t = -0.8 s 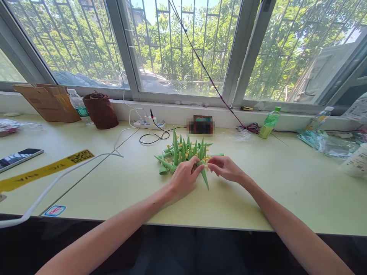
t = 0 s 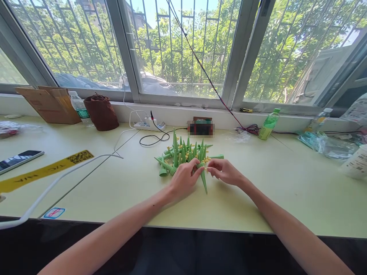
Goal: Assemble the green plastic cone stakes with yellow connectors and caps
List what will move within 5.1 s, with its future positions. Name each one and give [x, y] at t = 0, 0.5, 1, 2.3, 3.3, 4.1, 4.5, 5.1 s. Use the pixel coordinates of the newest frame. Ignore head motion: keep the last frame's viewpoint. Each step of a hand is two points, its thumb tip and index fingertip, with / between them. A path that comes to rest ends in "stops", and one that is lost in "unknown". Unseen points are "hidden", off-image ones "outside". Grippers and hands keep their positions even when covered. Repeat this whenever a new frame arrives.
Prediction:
green plastic cone stake: [204, 180] [204, 179] [204, 180] [202, 180] [202, 180] [201, 168] [198, 172] [198, 171]

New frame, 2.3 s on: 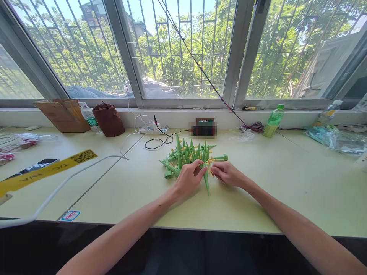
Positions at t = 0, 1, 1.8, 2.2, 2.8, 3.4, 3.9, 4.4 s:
green plastic cone stake: [206, 180] [207, 181] [205, 169] [203, 172] stops
left hand: [207, 168]/[205, 167] [207, 168]/[205, 168] [209, 173]/[209, 166] [210, 172]/[211, 172] [207, 171]/[209, 172] [208, 172]/[210, 173] stops

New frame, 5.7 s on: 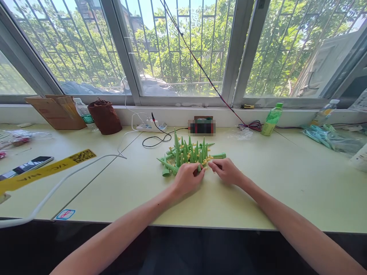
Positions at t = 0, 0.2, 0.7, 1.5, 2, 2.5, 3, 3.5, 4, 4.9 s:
green plastic cone stake: [200, 167] [197, 163] [197, 160] [196, 159] hidden hidden hidden hidden hidden hidden
green plastic cone stake: [219, 157] [219, 157] [219, 157] [220, 152] [209, 152] [201, 162] [205, 171] [204, 171] [201, 169] [202, 166]
small yellow connector: [239, 172] [239, 172] [239, 172] [239, 172] [239, 172] [239, 172] [239, 172] [224, 172] [210, 171] [208, 173]
left hand: [204, 170]/[202, 176] [202, 167]/[197, 175] [201, 167]/[196, 166] [209, 174]/[198, 183] [207, 169]/[208, 164] [203, 162]/[202, 165] [209, 171]/[203, 175] [209, 171]/[203, 175] [207, 171]/[202, 174] [204, 168]/[198, 173]
right hand: [209, 163]/[217, 173] [213, 158]/[219, 168] [224, 152]/[222, 147] [223, 156]/[221, 153] [218, 156]/[213, 154] [213, 160]/[210, 163] [226, 168]/[236, 169] [212, 167]/[214, 172] [214, 170]/[210, 171] [212, 171]/[213, 172]

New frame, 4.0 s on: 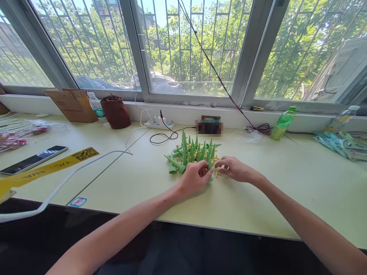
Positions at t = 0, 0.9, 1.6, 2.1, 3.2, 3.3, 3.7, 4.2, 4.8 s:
right hand: [220, 170]/[216, 171] [217, 171]/[218, 173] [217, 164]/[219, 166] [218, 164]/[220, 166] [217, 165]/[220, 168] [216, 165]/[220, 169] [217, 164]/[224, 173] [217, 164]/[222, 174] [222, 160]/[224, 168]

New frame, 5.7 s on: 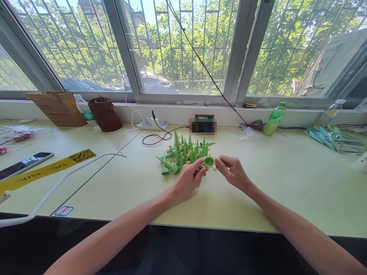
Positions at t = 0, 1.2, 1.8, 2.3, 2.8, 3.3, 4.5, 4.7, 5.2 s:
green plastic cone stake: [209, 162] [209, 163] [210, 167] [209, 165] [210, 166] [207, 164] [210, 174] [210, 168] [211, 166]
left hand: [207, 169]/[210, 165] [209, 171]/[210, 166] [210, 164]/[211, 174] [211, 173]/[209, 164] [204, 158]/[209, 178] [214, 174]/[206, 174] [210, 167]/[207, 173] [212, 173]/[213, 167] [205, 160]/[209, 179]

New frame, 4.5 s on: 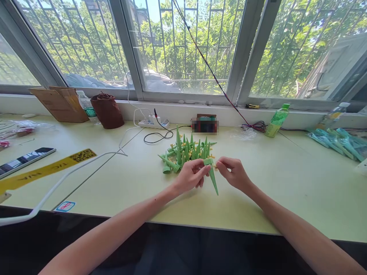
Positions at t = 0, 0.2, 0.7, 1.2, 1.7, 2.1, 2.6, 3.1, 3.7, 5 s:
green plastic cone stake: [212, 174] [212, 168] [212, 166] [210, 165] [215, 162] [215, 176] [211, 165] [211, 167] [214, 162] [213, 164]
left hand: [212, 167]/[209, 173] [213, 173]/[214, 167] [207, 160]/[210, 178] [215, 175]/[207, 178] [209, 162]/[209, 175] [214, 170]/[211, 177] [212, 171]/[210, 163] [212, 164]/[214, 175] [211, 168]/[209, 164] [207, 160]/[214, 178]

